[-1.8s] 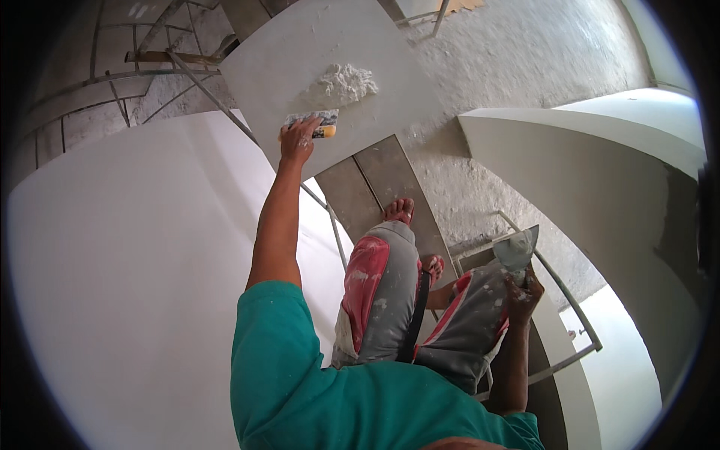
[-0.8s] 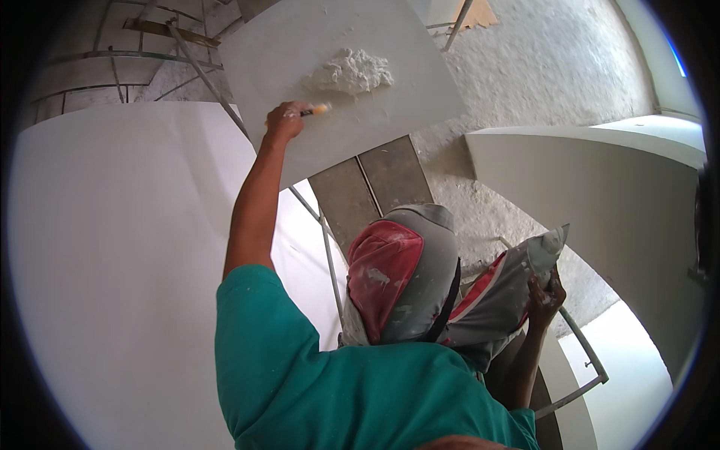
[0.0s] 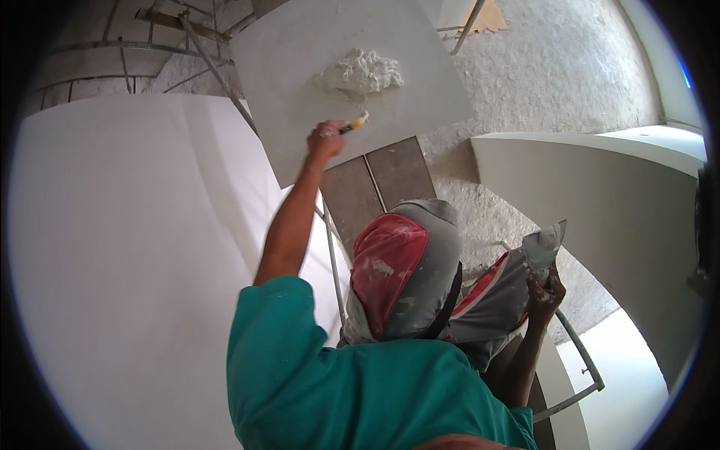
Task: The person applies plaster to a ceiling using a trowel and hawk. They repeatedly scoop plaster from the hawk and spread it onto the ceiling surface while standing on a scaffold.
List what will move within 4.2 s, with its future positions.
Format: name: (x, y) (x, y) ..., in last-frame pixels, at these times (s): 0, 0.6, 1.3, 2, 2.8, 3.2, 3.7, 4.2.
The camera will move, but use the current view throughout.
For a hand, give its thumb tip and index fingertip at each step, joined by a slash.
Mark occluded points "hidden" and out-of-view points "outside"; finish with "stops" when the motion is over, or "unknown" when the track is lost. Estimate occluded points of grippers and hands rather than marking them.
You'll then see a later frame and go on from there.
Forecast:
wide taping knife with yellow and black handle: (356, 121) (314, 110) (313, 106) (370, 104) (485, 103) hidden hidden (681, 323)
small triangular metal putty knife: (542, 251) (543, 251) (540, 251) (479, 161) (684, 202) hidden (578, 429) outside
left hand: (329, 131)/(335, 121) (321, 126)/(322, 108) (307, 122)/(308, 117) (370, 137)/(356, 99) (463, 199)/(453, 126) unknown
right hand: (532, 275)/(552, 255) (533, 275)/(540, 264) (532, 273)/(540, 266) (490, 201)/(501, 172) (651, 281)/(678, 253) unknown

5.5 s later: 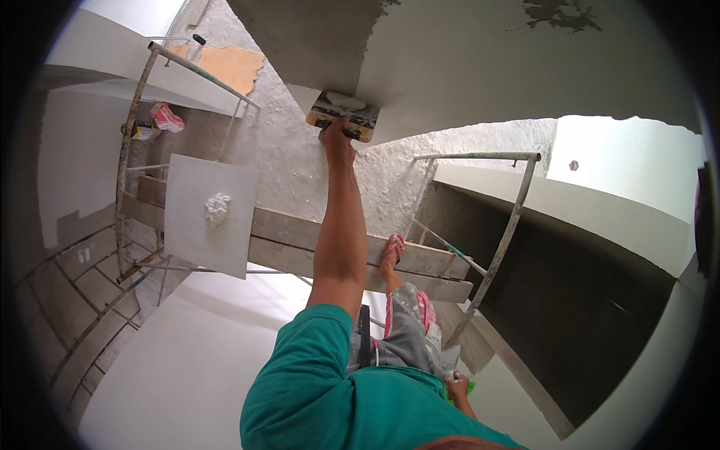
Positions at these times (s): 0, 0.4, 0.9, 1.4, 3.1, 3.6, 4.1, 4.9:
wide taping knife with yellow and black handle: (343, 116) (336, 101) (332, 75) outside (347, 95) outside (322, 132) (351, 111)
small triangular metal putty knife: (451, 359) (459, 348) (467, 338) (470, 326) (476, 350) (478, 324) (485, 335) (475, 357)
left hand: (343, 118)/(336, 112) (333, 104)/(326, 99) (328, 72)/(314, 65) outside (343, 89)/(342, 93) outside (319, 137)/(311, 128) (346, 106)/(344, 105)
right hand: (445, 381)/(451, 374) (454, 368)/(459, 362) (463, 356)/(467, 348) (467, 345)/(471, 336) (472, 372)/(475, 366) (476, 345)/(478, 342) (482, 355)/(483, 351) (471, 378)/(475, 375)

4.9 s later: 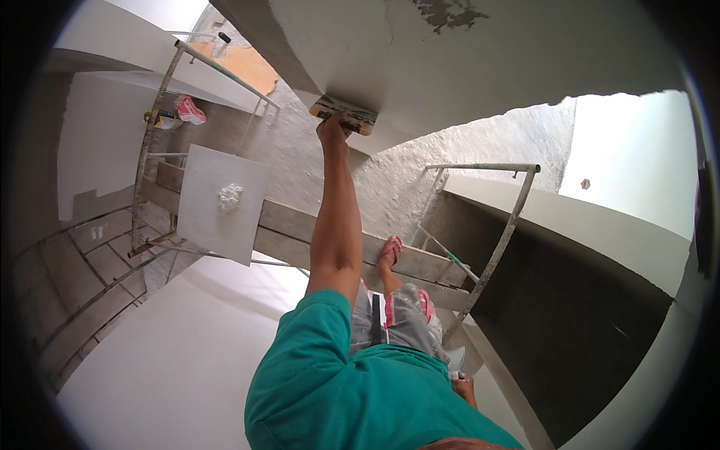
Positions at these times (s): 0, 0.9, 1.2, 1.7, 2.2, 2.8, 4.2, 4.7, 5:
wide taping knife with yellow and black handle: (344, 115) (247, 50) (293, 265) (290, 312) (260, 272) (306, 229) (344, 114) (306, 58) (293, 58)
small triangular metal putty knife: (456, 360) (478, 315) (469, 285) (398, 294) (414, 273) (429, 267) (469, 348) (474, 330) (477, 326)
left hand: (339, 111)/(339, 110) (224, 67)/(229, 48) (294, 285)/(280, 258) (306, 345)/(298, 330) (278, 307)/(278, 283) (297, 253)/(287, 218) (343, 110)/(338, 110) (300, 39)/(301, 41) (274, 62)/(269, 53)
right hand: (450, 380)/(454, 378) (476, 336)/(477, 334) (474, 320)/(475, 302) (423, 336)/(436, 301) (420, 324)/(437, 288) (441, 292)/(440, 272) (465, 370)/(471, 363) (474, 350)/(477, 342) (476, 347)/(481, 335)

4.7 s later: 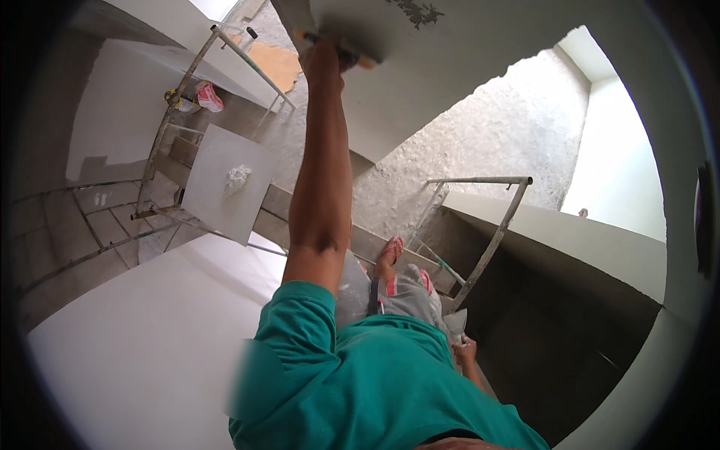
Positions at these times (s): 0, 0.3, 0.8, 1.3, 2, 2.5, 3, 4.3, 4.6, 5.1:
wide taping knife with yellow and black handle: (340, 48) (332, 45) (356, 124) (354, 107) (335, 37) (369, 127) (376, 118) (375, 116) (377, 85) (355, 82)
small triangular metal putty knife: (456, 326) (459, 323) (456, 354) (452, 347) (456, 328) (450, 356) (447, 354) (444, 353) (450, 338) (455, 333)
left hand: (338, 33)/(338, 36) (320, 43)/(315, 39) (354, 124)/(352, 126) (350, 103)/(350, 103) (309, 19)/(307, 18) (364, 128)/(360, 130) (373, 114)/(374, 114) (370, 112)/(370, 112) (376, 76)/(375, 80) (347, 86)/(339, 77)
right hand: (454, 345)/(458, 339) (456, 343)/(462, 333) (451, 373)/(454, 370) (448, 365)/(450, 364) (455, 348)/(456, 347) (446, 375)/(448, 374) (442, 373)/(444, 372) (441, 370)/(444, 369) (447, 356)/(448, 355) (453, 352)/(454, 350)

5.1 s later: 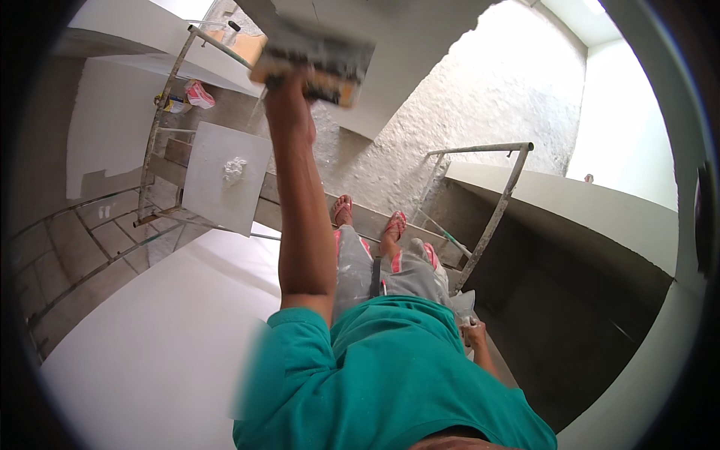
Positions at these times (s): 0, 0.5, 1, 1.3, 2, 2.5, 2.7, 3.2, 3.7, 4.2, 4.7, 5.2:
wide taping knife with yellow and black handle: (315, 61) (343, 101) (337, 77) (328, 10) (320, 105) (333, 86) (325, 77) outside (341, 113) (356, 98) (348, 69) outside
small triangular metal putty knife: (464, 307) (456, 334) (456, 321) (460, 305) (462, 321) (448, 334) (452, 326) (461, 302) (465, 316) (455, 328) (464, 305) (481, 264)
left hand: (306, 66)/(299, 59) (341, 101)/(340, 104) (331, 74)/(331, 77) (306, 2)/(310, 11) (313, 104)/(314, 104) (329, 85)/(328, 90) (321, 73)/(322, 77) outside (335, 111)/(335, 113) (353, 98)/(350, 101) (345, 62)/(344, 67) outside
right hand: (463, 327)/(463, 325) (451, 353)/(454, 352) (452, 340)/(455, 338) (459, 323)/(460, 322) (461, 342)/(462, 340) (443, 353)/(446, 353) (448, 346)/(451, 346) (461, 321)/(463, 320) (463, 337)/(465, 336) (450, 348)/(453, 347) (464, 325)/(465, 326) (482, 290)/(481, 287)

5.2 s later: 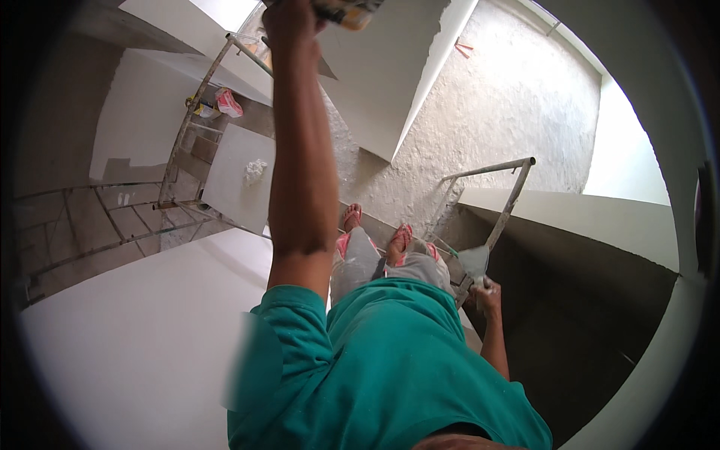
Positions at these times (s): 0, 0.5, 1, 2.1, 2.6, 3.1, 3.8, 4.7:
wide taping knife with yellow and black handle: (341, 9) (312, 191) (307, 195) (236, 173) (270, 109) (309, 11) (308, 8) (383, 33)
small triangular metal putty knife: (475, 263) (418, 195) (348, 167) (276, 124) (389, 179) (461, 273) (499, 297) (499, 308)
left hand: outside (311, 207)/(295, 187) (300, 209)/(301, 183) (221, 186)/(227, 170) (268, 125)/(268, 111) (314, 34)/(310, 17) (323, 27)/(315, 7) (398, 52)/(370, 26)
right hand: (475, 289)/(474, 286) (436, 228)/(440, 205) (373, 199)/(371, 167) (288, 155)/(284, 126) (397, 208)/(399, 185) (457, 296)/(468, 281) (493, 320)/(505, 307) (491, 328)/(504, 317)

